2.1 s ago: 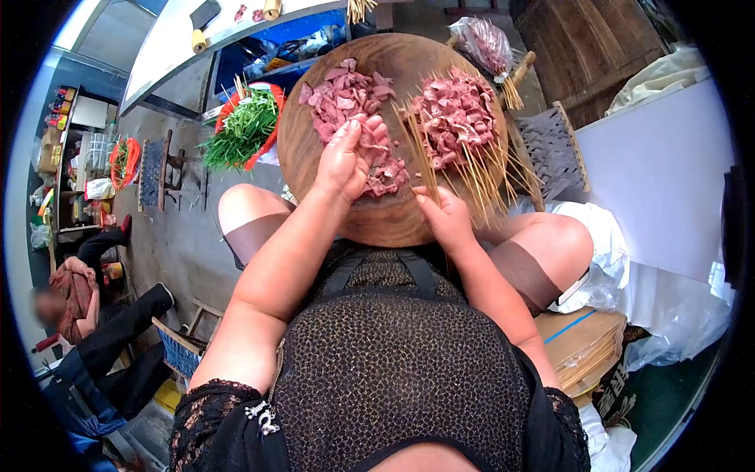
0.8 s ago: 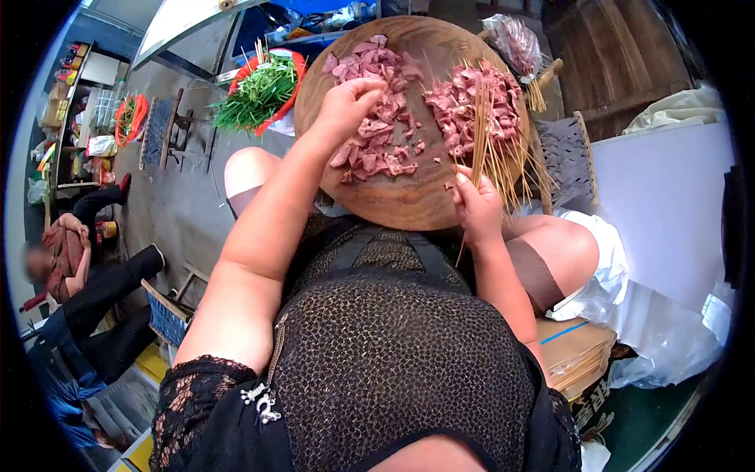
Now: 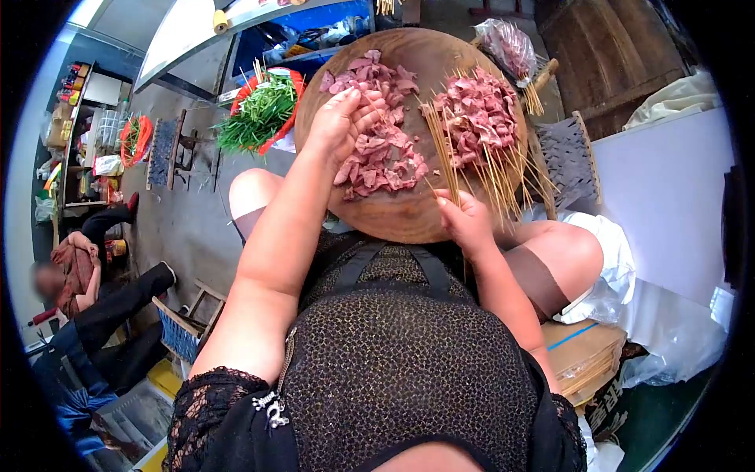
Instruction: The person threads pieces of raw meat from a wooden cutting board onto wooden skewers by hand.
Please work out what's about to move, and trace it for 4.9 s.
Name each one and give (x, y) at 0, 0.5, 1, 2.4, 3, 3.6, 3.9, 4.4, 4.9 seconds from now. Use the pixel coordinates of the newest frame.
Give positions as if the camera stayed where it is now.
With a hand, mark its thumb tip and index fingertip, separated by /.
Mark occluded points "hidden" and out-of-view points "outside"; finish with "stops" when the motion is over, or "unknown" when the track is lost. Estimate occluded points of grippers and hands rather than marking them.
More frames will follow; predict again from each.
bundle of bare wooden skewers: (445, 156) (441, 158) (444, 156) (451, 156) (453, 157) (458, 153) (464, 151) (515, 130) (522, 151)
single wooden skewer for meat: (403, 155) (403, 161) (404, 154) (414, 152) (424, 153) (435, 145) (441, 143) (485, 143) hidden
piece of raw meat: (360, 93) (357, 102) (366, 105) (392, 116) (419, 145) (429, 142) (434, 143) hidden hidden
left hand: (356, 93)/(366, 91) (354, 96)/(364, 94) (363, 98)/(370, 96) (383, 110)/(394, 105) (418, 142)/(424, 138) (430, 145)/(437, 140) (439, 154)/(441, 138) (353, 91)/(354, 81) (380, 150)/(373, 140)
right hand: (441, 201)/(434, 195) (442, 206)/(436, 201) (442, 204)/(436, 198) (445, 201)/(440, 193) (443, 197)/(438, 190) (443, 195)/(438, 186) (450, 189)/(444, 181) (513, 158)/(511, 147) (519, 190)/(518, 191)

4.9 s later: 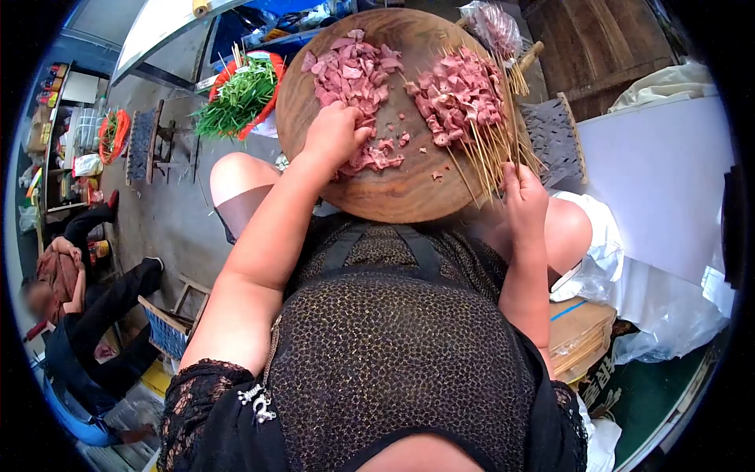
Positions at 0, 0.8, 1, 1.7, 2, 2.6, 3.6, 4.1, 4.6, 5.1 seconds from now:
bundle of bare wooden skewers: (512, 127) (425, 134) (423, 134) (425, 134) (425, 134) (448, 133) (426, 133) stops
single wooden skewer for meat: hidden (385, 132) (385, 133) (386, 134) (387, 134) (406, 123) (387, 134) (385, 129) stops
piece of raw meat: (363, 125) (346, 91) (344, 91) (352, 100) (373, 112) (418, 138) (402, 151) stops
piece of raw meat: hidden hidden hidden hidden hidden (371, 125) (356, 89) (357, 92) (366, 98) (366, 93)
left hand: (365, 128)/(358, 118) (342, 88)/(344, 85) (336, 85)/(336, 82) (348, 92)/(351, 89) (363, 102)/(367, 102) (375, 117)/(369, 115) (343, 86)/(354, 82) (351, 84)/(364, 85) (365, 93)/(365, 91) (361, 89)/(364, 86)
right hand: (510, 166)/(508, 168) (427, 178)/(422, 170) (426, 181)/(421, 173) (427, 180)/(423, 171) (425, 179)/(421, 171) (435, 171)/(430, 163) (423, 180)/(419, 173) stops

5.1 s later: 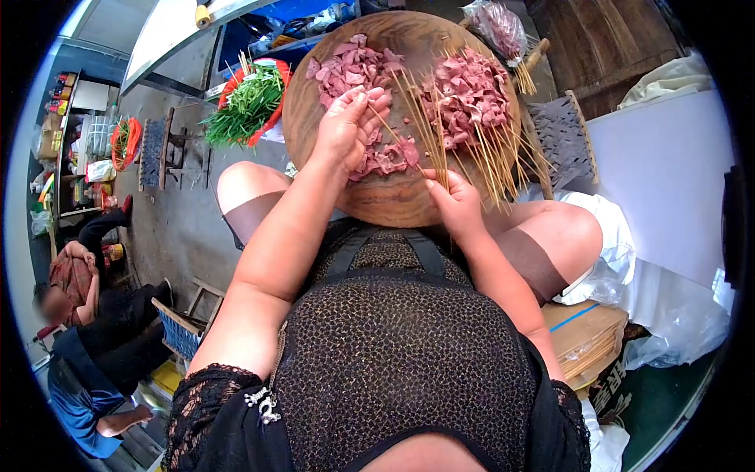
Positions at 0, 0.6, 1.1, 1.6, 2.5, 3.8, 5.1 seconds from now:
bundle of bare wooden skewers: (432, 136) (438, 135) (454, 132) (429, 135) (431, 136) (435, 132) (458, 135)
single wooden skewer for meat: (392, 133) (400, 130) (413, 121) (388, 138) (391, 139) (392, 141) (414, 119)
piece of raw meat: (409, 153) (413, 149) (426, 141) (407, 154) (409, 155) (414, 155) (429, 143)
piece of raw meat: (367, 99) (400, 126) (411, 114) (387, 134) (389, 135) (396, 132) (413, 115)
piece of raw meat: hidden hidden (373, 134) (346, 98) (355, 104) (359, 118) hidden
left hand: (362, 95)/(365, 92) (390, 117)/(404, 121) (362, 140)/(374, 134) (348, 97)/(355, 97) (352, 98)/(362, 99) (352, 104)/(364, 108) (367, 96)/(373, 82)
right hand: (428, 184)/(424, 175) (430, 179)/(426, 171) (441, 174)/(437, 165) (429, 183)/(425, 175) (431, 184)/(426, 176) (434, 182)/(430, 174) (445, 172)/(439, 162)

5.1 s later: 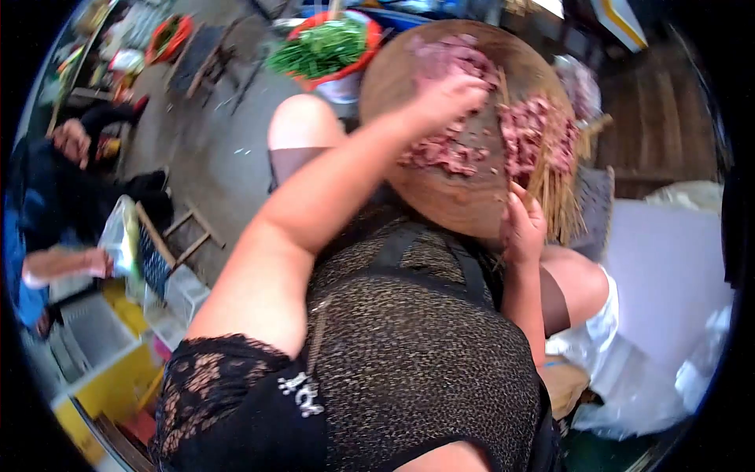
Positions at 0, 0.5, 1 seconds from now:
bundle of bare wooden skewers: (539, 168) (529, 183) (498, 162)
single wooden skewer for meat: (507, 136) (497, 152) (457, 144)
piece of raw meat: (511, 163) (500, 182) (467, 174)
piece of raw meat: (508, 132) (499, 153) (459, 148)
piece of raw meat: hidden (410, 133) (436, 87)
left hand: (484, 96)/(487, 86) (407, 142)/(399, 131) (433, 74)/(438, 75)
right hand: (515, 195)/(511, 183) (502, 212)/(500, 202) (475, 205)/(473, 195)

